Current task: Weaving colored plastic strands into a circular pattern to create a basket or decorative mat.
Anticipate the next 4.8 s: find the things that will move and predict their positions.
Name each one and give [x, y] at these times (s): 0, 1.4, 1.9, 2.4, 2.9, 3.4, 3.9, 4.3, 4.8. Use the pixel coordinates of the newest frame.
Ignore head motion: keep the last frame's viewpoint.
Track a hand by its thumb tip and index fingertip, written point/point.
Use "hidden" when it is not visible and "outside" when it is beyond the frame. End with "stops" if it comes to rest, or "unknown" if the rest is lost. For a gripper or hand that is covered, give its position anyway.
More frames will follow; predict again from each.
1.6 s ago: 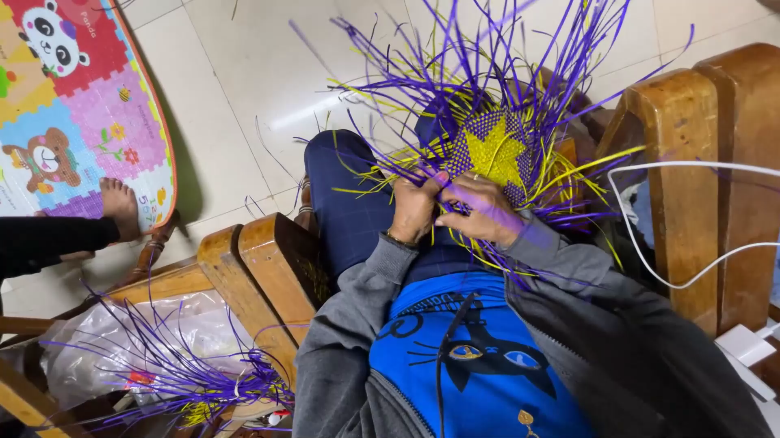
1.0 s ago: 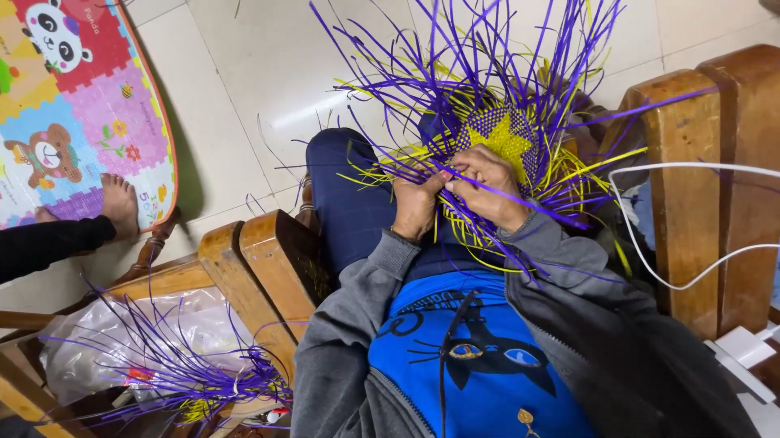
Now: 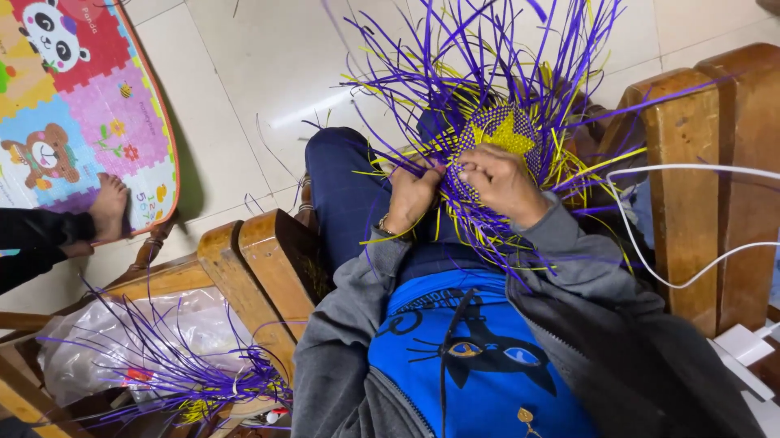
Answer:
left hand: [442, 164]/[444, 168] [451, 168]/[459, 167] [454, 167]/[459, 171] [454, 166]/[457, 165] [448, 166]/[452, 172] [449, 164]/[455, 165] [448, 172]/[443, 179] [436, 188]/[432, 193] [436, 184]/[432, 188]
right hand: [464, 170]/[456, 163] [461, 167]/[458, 165] [461, 173]/[460, 172] [465, 171]/[465, 181] [461, 155]/[457, 157] [462, 170]/[457, 171] [475, 197]/[468, 195] [446, 170]/[439, 170] [455, 160]/[440, 158]

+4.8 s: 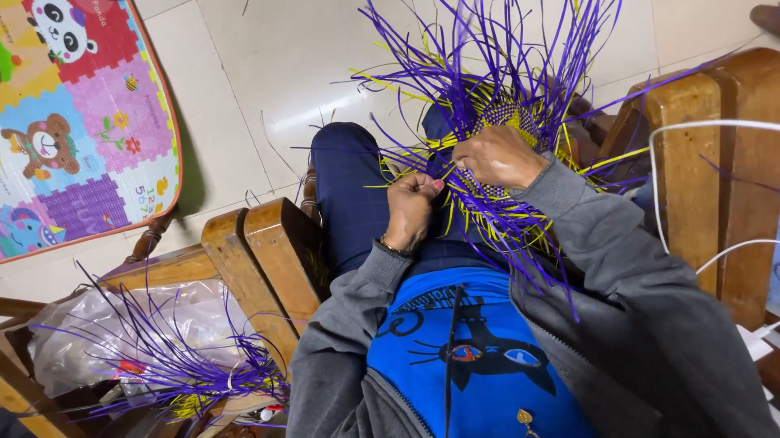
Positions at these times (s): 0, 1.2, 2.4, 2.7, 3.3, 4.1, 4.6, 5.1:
left hand: [440, 180]/[436, 184] [439, 182]/[443, 187] [447, 170]/[442, 176] [445, 169]/[445, 174] [451, 175]/[447, 166] [447, 167]/[449, 165] [459, 171]/[457, 173] [451, 165]/[454, 158]
right hand: [461, 155]/[447, 153] [446, 176]/[433, 170] [438, 155]/[432, 155] [445, 163]/[440, 159] [441, 162]/[440, 167] [451, 163]/[448, 159] [456, 159]/[453, 163] [460, 155]/[460, 155]

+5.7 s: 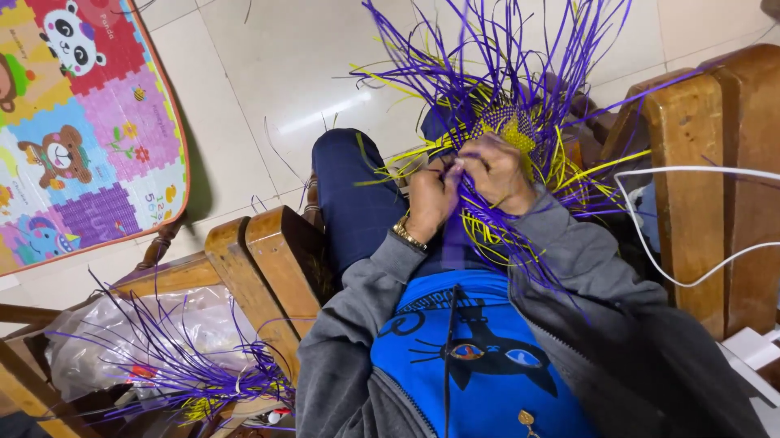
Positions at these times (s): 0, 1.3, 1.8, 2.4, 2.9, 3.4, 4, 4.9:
left hand: [458, 163]/[458, 161] [452, 155]/[451, 160] [445, 157]/[447, 163] [448, 164]/[448, 169] [447, 153]/[448, 161] [459, 156]/[459, 155] [461, 148]/[461, 157] [441, 172]/[440, 174]
right hand: [459, 155]/[462, 156] [459, 169]/[450, 178] [473, 159]/[459, 147] [459, 141]/[455, 143] [459, 164]/[453, 168] [464, 145]/[460, 144] [476, 164]/[461, 174] [469, 184]/[463, 182]

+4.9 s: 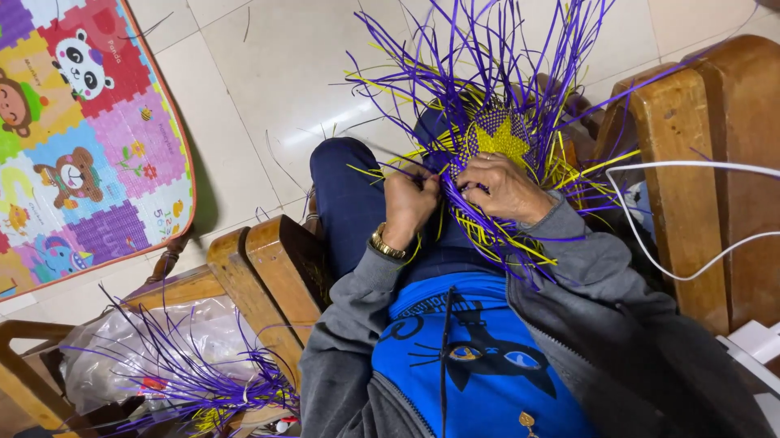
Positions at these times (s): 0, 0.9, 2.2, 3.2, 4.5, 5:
right hand: [462, 188]/[456, 185] [462, 152]/[448, 152] [442, 175]/[440, 180] [447, 188]/[446, 191] [439, 182]/[444, 178] [450, 193]/[455, 193]

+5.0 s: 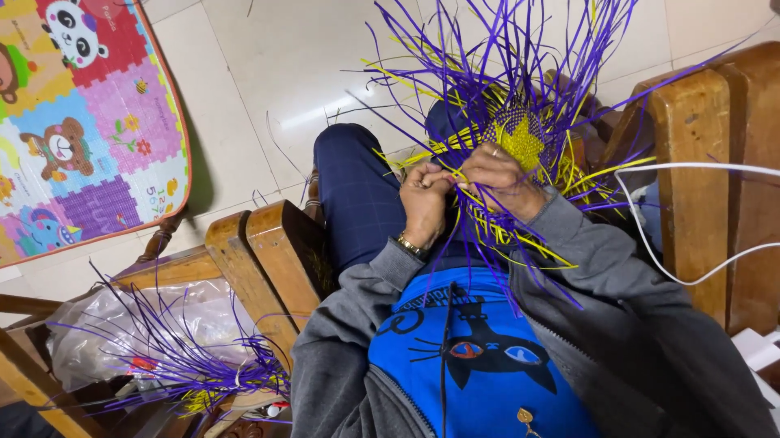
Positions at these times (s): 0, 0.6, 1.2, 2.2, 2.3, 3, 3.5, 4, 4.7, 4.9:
left hand: [451, 179]/[442, 169] [452, 167]/[447, 173] [445, 172]/[452, 166] [446, 171]/[450, 173] [446, 172]/[450, 176] [447, 176]/[452, 180] [460, 168]/[461, 161] [456, 166]/[461, 171] [456, 167]/[459, 169] [448, 164]/[449, 175]
right hand: [460, 185]/[464, 185] [452, 158]/[457, 166] [468, 181]/[456, 178] [467, 163]/[472, 176] [463, 167]/[469, 178] [478, 193]/[456, 182] [457, 161]/[470, 159] [470, 170]/[478, 183] [464, 162]/[458, 146] [470, 167]/[467, 171]

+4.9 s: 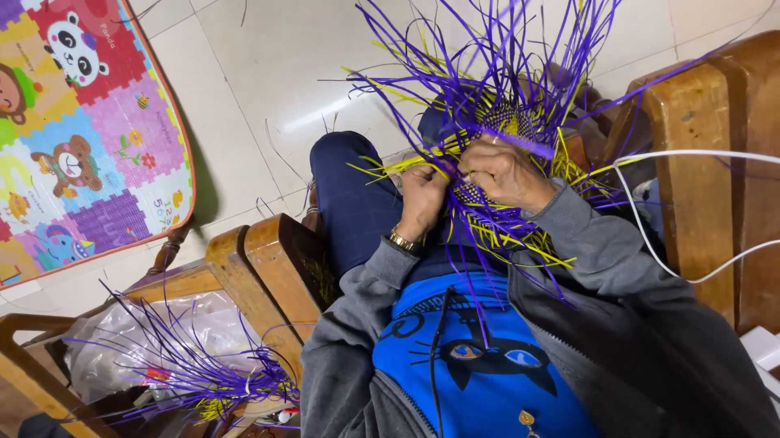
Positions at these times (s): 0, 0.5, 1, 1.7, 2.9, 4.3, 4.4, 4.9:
purple and yellow woven basket with loose strands: [501, 139] [499, 142] [496, 155] [491, 159] [486, 183] [484, 182] [483, 183] [483, 197]
left hand: [444, 168]/[445, 179] [454, 168]/[454, 176] [444, 165]/[447, 173] [446, 170]/[446, 175] [426, 175]/[429, 178] [432, 182]/[432, 179] [439, 186]/[436, 180] [438, 175]/[435, 167]
right hand: [464, 172]/[462, 176] [452, 186]/[460, 170] [448, 238]/[460, 215] [432, 227]/[449, 209] [433, 252]/[444, 240] [435, 258]/[456, 250] [434, 261]/[454, 251] [425, 274]/[443, 262]

